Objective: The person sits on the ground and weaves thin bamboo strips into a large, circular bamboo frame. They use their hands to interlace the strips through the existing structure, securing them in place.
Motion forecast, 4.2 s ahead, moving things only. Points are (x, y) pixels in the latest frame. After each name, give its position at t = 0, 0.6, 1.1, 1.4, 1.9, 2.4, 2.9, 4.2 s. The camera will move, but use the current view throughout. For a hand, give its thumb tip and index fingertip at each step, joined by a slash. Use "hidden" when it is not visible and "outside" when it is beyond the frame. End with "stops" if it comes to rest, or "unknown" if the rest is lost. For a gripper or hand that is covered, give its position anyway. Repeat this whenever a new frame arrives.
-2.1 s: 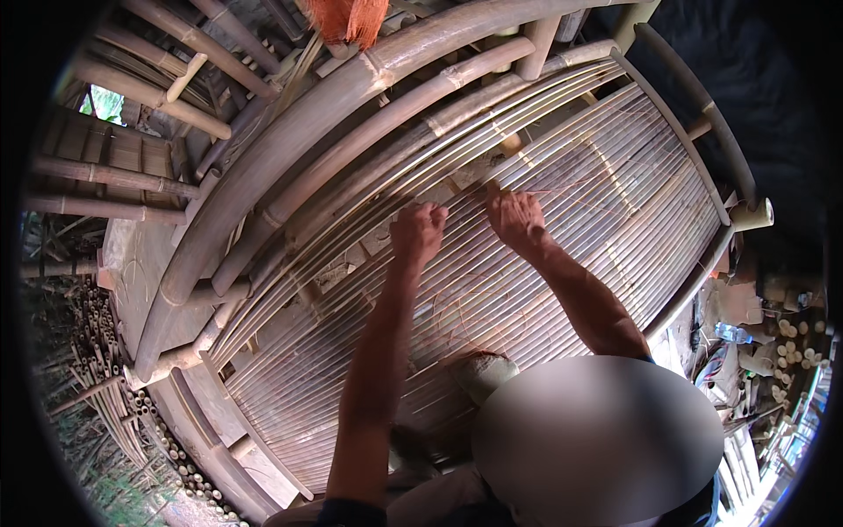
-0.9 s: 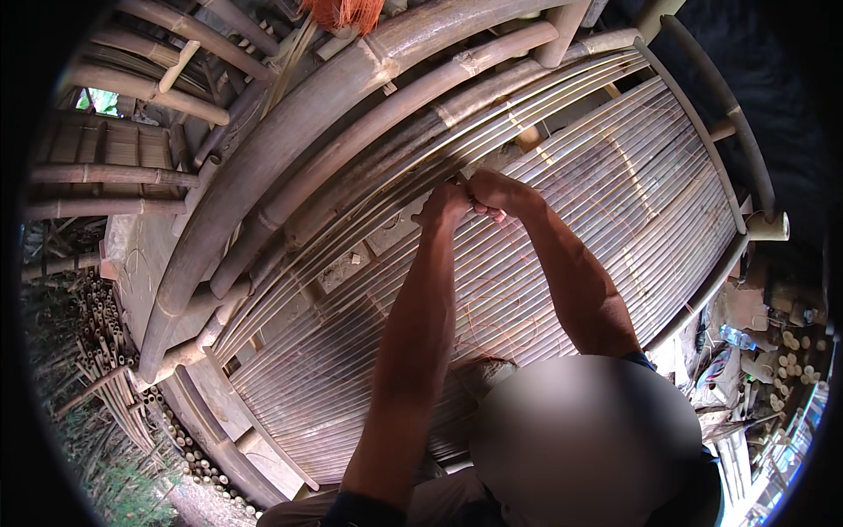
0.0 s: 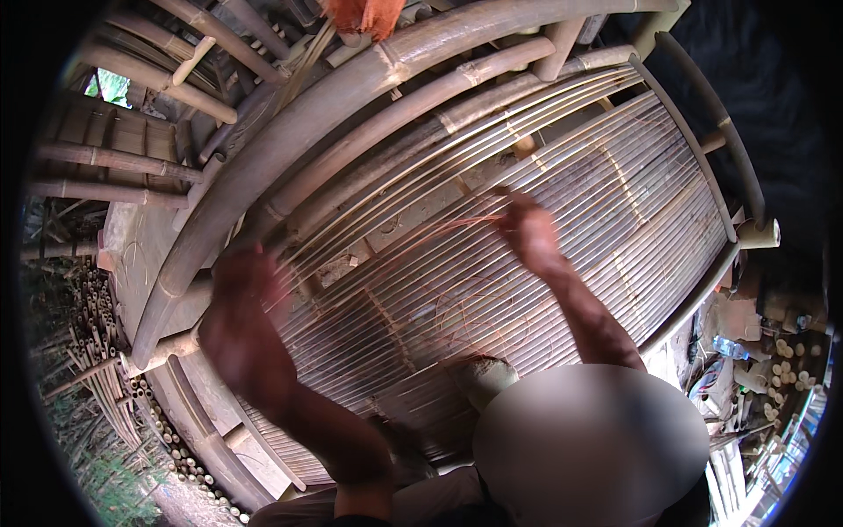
thin orange twine strand: (441, 231) (557, 244) (492, 206) (504, 197) (500, 231) (512, 215) (556, 221) hidden
left hand: (254, 306)/(294, 263) (459, 201)/(450, 204) (469, 200)/(467, 209) (471, 200)/(470, 210) (471, 200)/(467, 209) (474, 200)/(471, 210) (471, 222)/(452, 202) (574, 166)/(551, 138)
right hand: (509, 229)/(505, 201) (664, 279)/(678, 267) (507, 219)/(517, 202) (529, 205)/(544, 183) (516, 251)/(522, 265) (550, 227)/(549, 225) (596, 228)/(576, 221) (681, 252)/(703, 247)

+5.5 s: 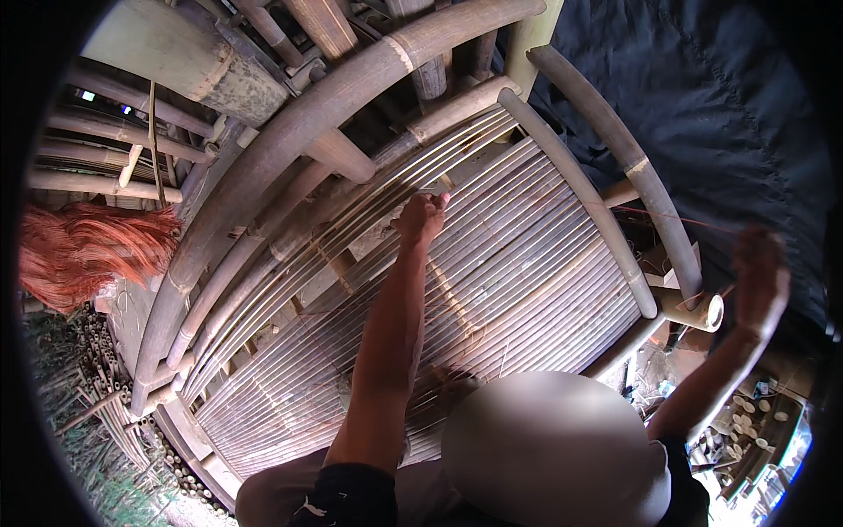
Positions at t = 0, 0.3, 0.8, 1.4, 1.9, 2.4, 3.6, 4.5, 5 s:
thin orange twine strand: (632, 211) (572, 191) (452, 198) (466, 168) (361, 184) (301, 236) (434, 201) (441, 177) (353, 232)
left hand: (444, 193)/(434, 205) (446, 191)/(436, 203) (447, 192)/(440, 197) (428, 187)/(432, 188) (193, 258)/(191, 210) (72, 320)/(63, 297) (378, 202)/(412, 183) (358, 223)/(362, 185) (93, 425)/(109, 422)
right hand: (758, 240)/(748, 228) (692, 141)/(683, 129) (446, 193)/(448, 199) (508, 155)/(494, 137) (493, 151)/(476, 154) (448, 217)/(423, 181) (445, 206)/(439, 194) (494, 177)/(486, 164) (534, 168)/(526, 155)

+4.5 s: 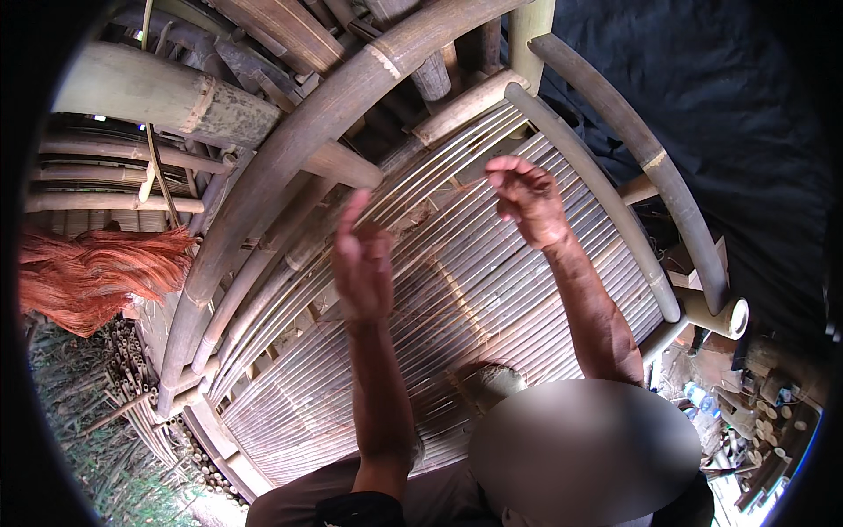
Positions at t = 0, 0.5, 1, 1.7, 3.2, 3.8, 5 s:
thin orange twine strand: (441, 184) (343, 252) (293, 287) (477, 207) (401, 217) (554, 293) (499, 235)
left hand: (354, 239)/(360, 199) (112, 432)/(126, 430) unknown
right hand: (497, 182)/(489, 168) (541, 168)/(532, 155) (491, 177)/(475, 148) (537, 170)/(512, 181) (543, 175)/(522, 144) (723, 366)/(726, 359) (508, 253)/(517, 279)

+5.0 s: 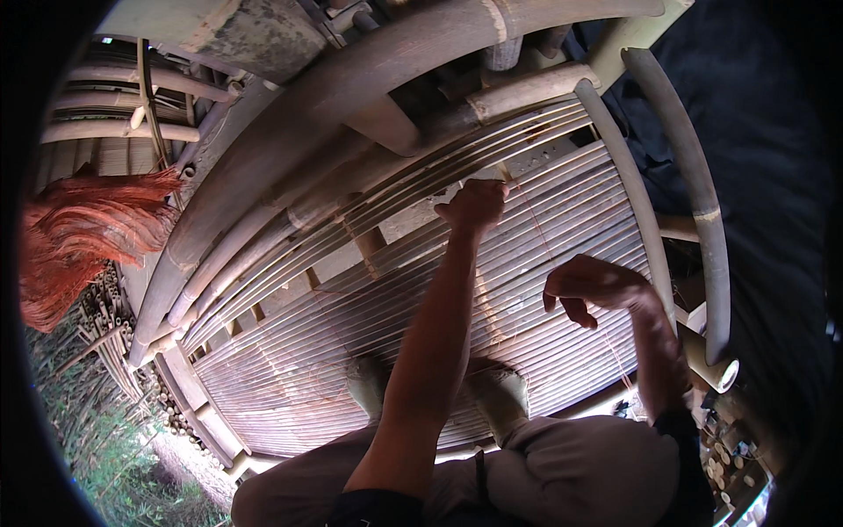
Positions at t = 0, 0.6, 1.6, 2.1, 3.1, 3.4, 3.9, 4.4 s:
thin orange twine strand: (540, 237) (551, 232) (706, 297) (633, 208) (505, 175) (521, 204) (503, 186) (518, 173)
left hand: (504, 187)/(498, 195) (504, 182)/(485, 188) (493, 179)/(482, 181) (494, 177)/(483, 185) (490, 179)/(481, 182) (506, 204)/(507, 199) (467, 173)/(472, 175) (495, 171)/(493, 161)
right hand: (558, 268)/(555, 294) (603, 216)/(610, 218) (766, 296)/(763, 287) unknown

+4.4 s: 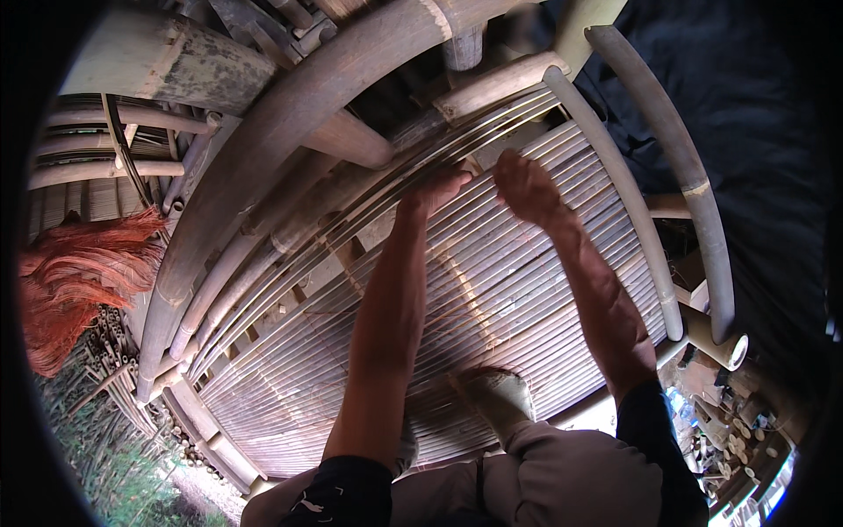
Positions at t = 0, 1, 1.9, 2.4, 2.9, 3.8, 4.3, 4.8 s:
thin orange twine strand: (483, 174) (460, 164) (685, 231) (744, 249) (666, 220) (496, 209) (527, 190) (528, 164)
left hand: (460, 176)/(458, 166) (431, 186)/(428, 194) (459, 180)/(447, 179) (444, 183)/(440, 179) (464, 175)/(461, 180) (470, 175)/(462, 185) (453, 218)/(437, 198) (231, 340)/(220, 326)
right hand: (493, 174)/(502, 167) (480, 143)/(472, 128) (775, 250)/(779, 232) (825, 288)/(825, 277) (552, 191)/(565, 159) (520, 227)/(527, 229) (616, 149)/(623, 135) (332, 315)/(332, 302)

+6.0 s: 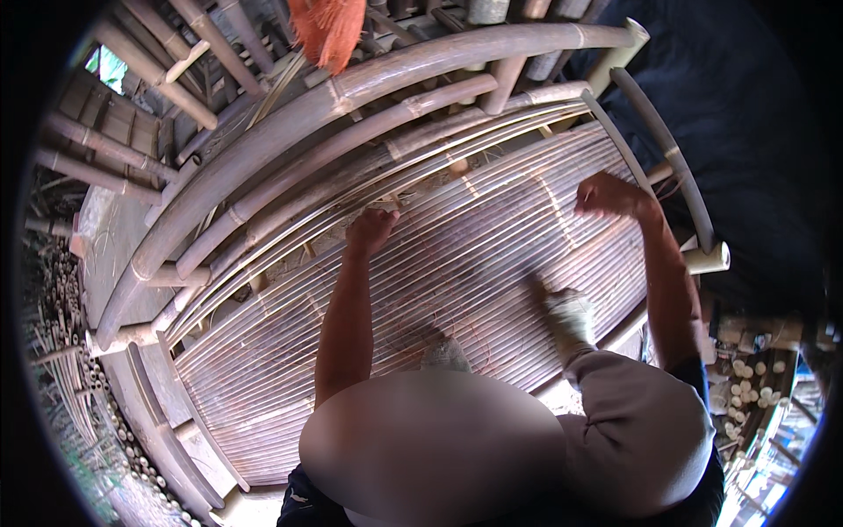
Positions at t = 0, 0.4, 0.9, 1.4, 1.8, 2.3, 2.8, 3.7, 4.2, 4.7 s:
thin orange twine strand: (487, 211) (673, 154) (386, 229) (402, 200) (411, 188) (640, 174) (412, 234) (415, 241) hidden hidden
left hand: (399, 216)/(388, 219) (398, 214)/(387, 221) (370, 228)/(373, 228) (362, 223)/(367, 223) (141, 213)/(211, 242) (401, 220)/(389, 214) (397, 216)/(389, 220) (335, 275)/(322, 261) (269, 350)/(260, 343) (310, 273)/(311, 273)
right hand: (579, 211)/(583, 208) (751, 122)/(744, 106) (388, 235)/(391, 241) (416, 196)/(434, 207) (401, 242)/(391, 237) (724, 169)/(712, 148) (700, 171)/(683, 193) (645, 124)/(646, 124) (398, 208)/(402, 194) (331, 278)/(340, 268)

